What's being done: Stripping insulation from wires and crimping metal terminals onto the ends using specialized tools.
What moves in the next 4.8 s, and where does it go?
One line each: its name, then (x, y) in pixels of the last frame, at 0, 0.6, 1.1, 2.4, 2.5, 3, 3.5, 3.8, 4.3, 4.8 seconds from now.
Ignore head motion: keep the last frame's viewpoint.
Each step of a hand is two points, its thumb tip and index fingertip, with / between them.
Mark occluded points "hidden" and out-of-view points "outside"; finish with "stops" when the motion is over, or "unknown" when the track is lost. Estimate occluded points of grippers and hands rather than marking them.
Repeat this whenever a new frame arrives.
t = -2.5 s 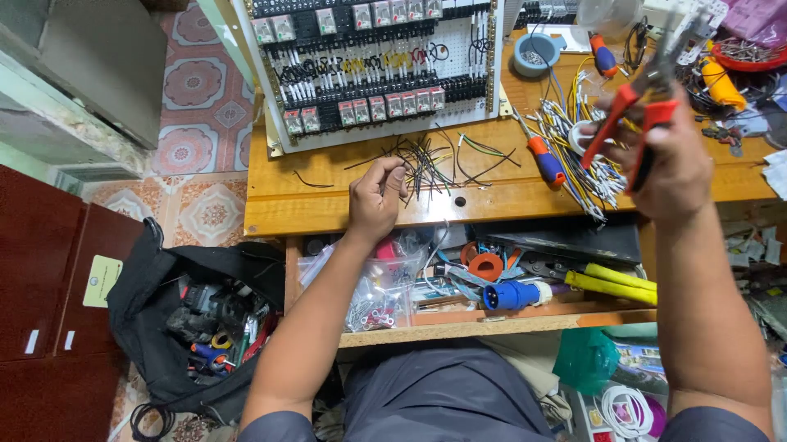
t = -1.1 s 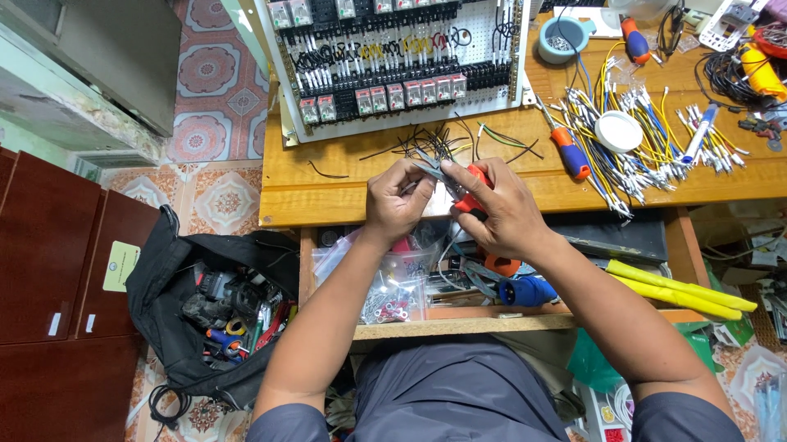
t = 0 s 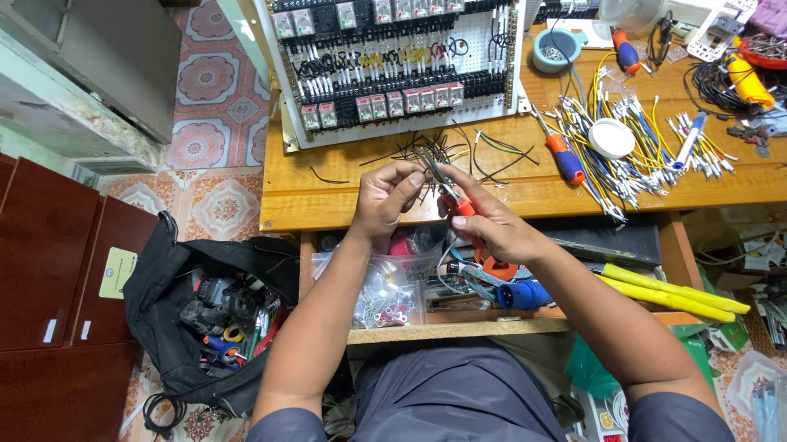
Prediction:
red-handled wire stripper: (457, 200) (460, 207) (461, 197) (438, 147) (536, 100) (747, 115) (737, 107) (735, 120) stops
short black wire: (419, 178) (424, 183) (411, 175) (403, 180) (402, 176) (404, 175) (400, 171) (397, 170) stops
left hand: (419, 174)/(426, 172) (430, 176)/(436, 173) (415, 170)/(423, 168) (417, 167)/(419, 160) (415, 165)/(421, 160) (419, 164)/(424, 154) (416, 160)/(417, 144) (412, 159)/(412, 144) stops
right hand: (456, 224)/(437, 169) (454, 225)/(442, 173) (470, 214)/(448, 163) (418, 175)/(400, 94) (520, 108)/(524, 38) (718, 120)/(771, 89) (710, 111)/(749, 91) (610, 49)/(615, 36) (571, 42)/(575, 35) (561, 38)/(558, 31)

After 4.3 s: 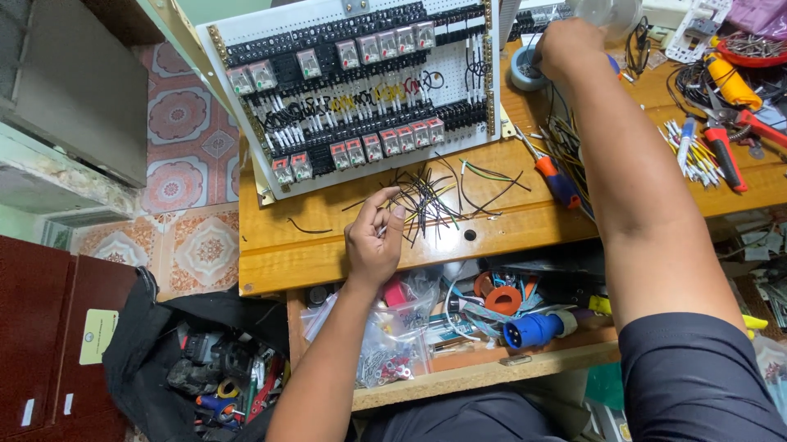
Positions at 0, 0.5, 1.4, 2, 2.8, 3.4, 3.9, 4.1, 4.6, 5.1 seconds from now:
short black wire: (384, 222) (381, 224) (383, 225) (385, 227) (387, 230) (389, 229) (408, 233) (431, 239) (448, 244) (450, 245)
small metal terminal: hidden hidden hidden hidden hidden hidden (470, 219) (461, 225) (459, 236) (459, 239)
left hand: (400, 211)/(398, 192) (398, 210)/(395, 190) (398, 211)/(396, 193) (396, 208)/(387, 189) (399, 213)/(393, 207) (401, 212)/(395, 207) (415, 222)/(414, 220) (440, 236)/(442, 232) (452, 242)/(458, 237) (457, 245)/(460, 239)
right hand: (550, 60)/(553, 51) (540, 57)/(536, 50) (551, 58)/(541, 49) (502, 224)/(503, 218) (505, 210)/(512, 198) (488, 229)/(497, 217) (473, 212)/(472, 209) (465, 223)/(459, 217) (465, 230)/(458, 224) (466, 233)/(461, 226)

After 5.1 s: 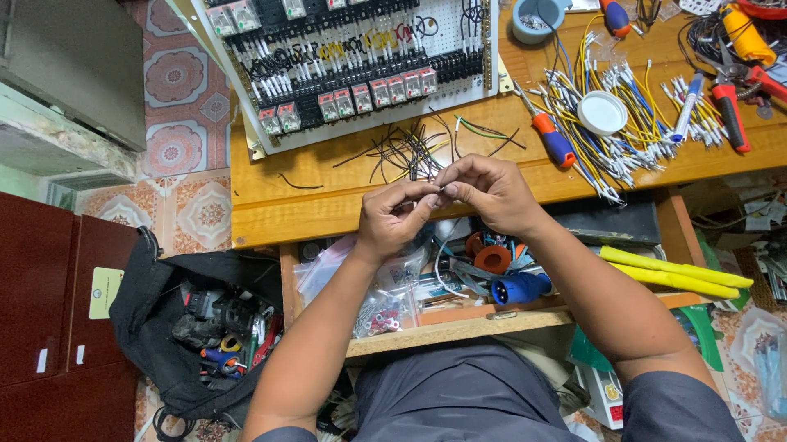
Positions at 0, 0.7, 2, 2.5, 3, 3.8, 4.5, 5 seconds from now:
yellow-handled crimping tool: (617, 263) (617, 263) (617, 263) (617, 263) (617, 263) (604, 260) (743, 230) (778, 224)
short black wire: (430, 194) (432, 195) (437, 198) (436, 197) (418, 184) (413, 181) stops
small metal terminal: (441, 190) (442, 191) (444, 197) (447, 193) (429, 185) (425, 181) stops
left hand: (437, 194)/(441, 188) (440, 197)/(442, 189) (443, 202)/(457, 182) (438, 197)/(450, 182) (423, 193)/(430, 173) (419, 188)/(422, 170) stops
right hand: (449, 184)/(444, 177) (449, 184)/(444, 179) (449, 197)/(453, 155) (459, 185)/(466, 147) (608, 237)/(618, 206) (643, 285)/(673, 262) (783, 275)/outside (695, 260)/(651, 243)

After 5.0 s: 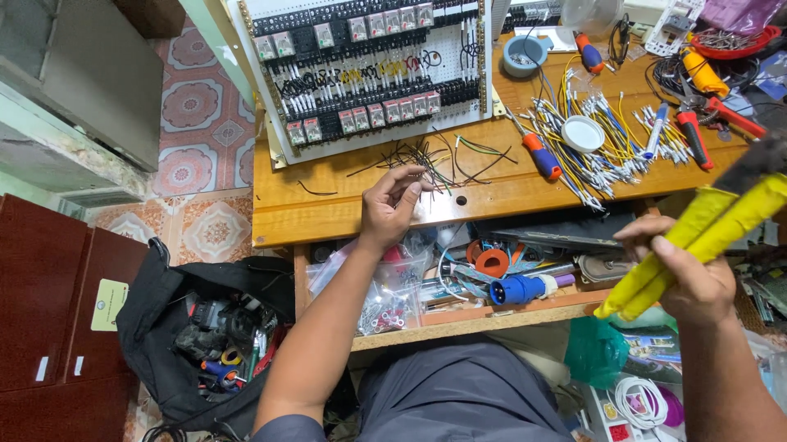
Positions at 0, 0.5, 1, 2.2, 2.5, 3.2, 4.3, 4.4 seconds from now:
yellow-handled crimping tool: (723, 211) (563, 182) (528, 215) (529, 215) (530, 215) (532, 224) (524, 209) (521, 210)
short black wire: (417, 182) (421, 183) (416, 188) (435, 218) (435, 221) (440, 223) (439, 214) (435, 211)
left hand: (420, 186)/(423, 171) (423, 190)/(425, 173) (418, 192)/(419, 174) (441, 219)/(450, 212) (443, 222)/(451, 215) (443, 221)/(456, 216) (448, 218)/(454, 195) (443, 214)/(449, 195)
right hand: (661, 247)/(625, 237) (561, 249)/(552, 256) (538, 254)/(538, 241) (568, 247)/(543, 187) (552, 226)/(549, 182) (559, 233)/(551, 208) (557, 219)/(565, 212) (550, 227)/(559, 214)

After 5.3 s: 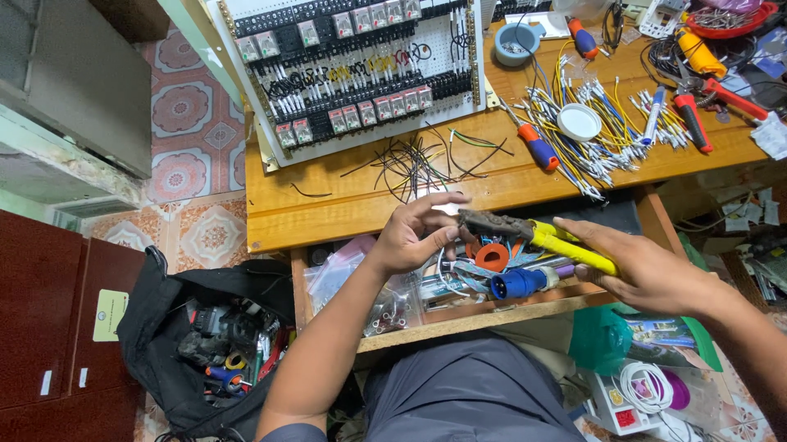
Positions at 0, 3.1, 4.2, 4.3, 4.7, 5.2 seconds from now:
yellow-handled crimping tool: (547, 236) (624, 238) stops
short black wire: (453, 223) (423, 191) (426, 183) (412, 183) (426, 184) (423, 186)
left hand: (458, 231)/(468, 201) (427, 195)/(428, 192) (425, 186)/(421, 176) (424, 187)/(415, 169) (423, 186)/(422, 181) (424, 187)/(424, 181)
right hand: (586, 275)/(558, 223) (563, 418)/(533, 405) (442, 171)/(441, 176) (446, 166)/(445, 173) (441, 171)/(442, 176) (437, 178)/(438, 183)

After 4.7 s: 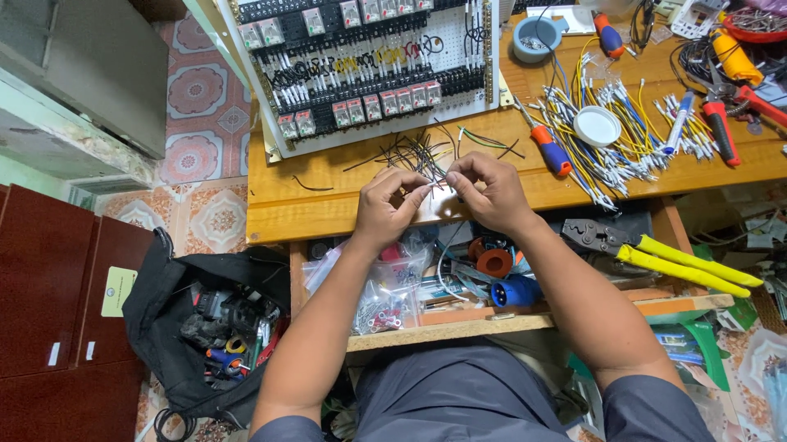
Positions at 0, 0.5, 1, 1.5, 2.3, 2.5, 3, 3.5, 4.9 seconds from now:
short black wire: (432, 184) (428, 185) (429, 188) (429, 189) (434, 177) (434, 177) (434, 176) (437, 163) (428, 183)
small metal terminal: hidden hidden hidden hidden (455, 171) (455, 170) (456, 169) (465, 158) hidden
left hand: (428, 186)/(428, 180) (430, 187)/(431, 180) (432, 191)/(432, 185) (432, 191)/(433, 187) (419, 177)/(416, 171) (417, 175)/(415, 171) (418, 175)/(414, 173) (405, 169)/(408, 165) (423, 184)/(423, 166)
right hand: (448, 171)/(449, 177) (443, 178)/(445, 184) (442, 179)/(445, 185) (441, 180)/(442, 187) (458, 160)/(454, 167) (458, 159)/(455, 166) (459, 159)/(456, 167) (470, 152)/(466, 160) (436, 182)/(437, 179)

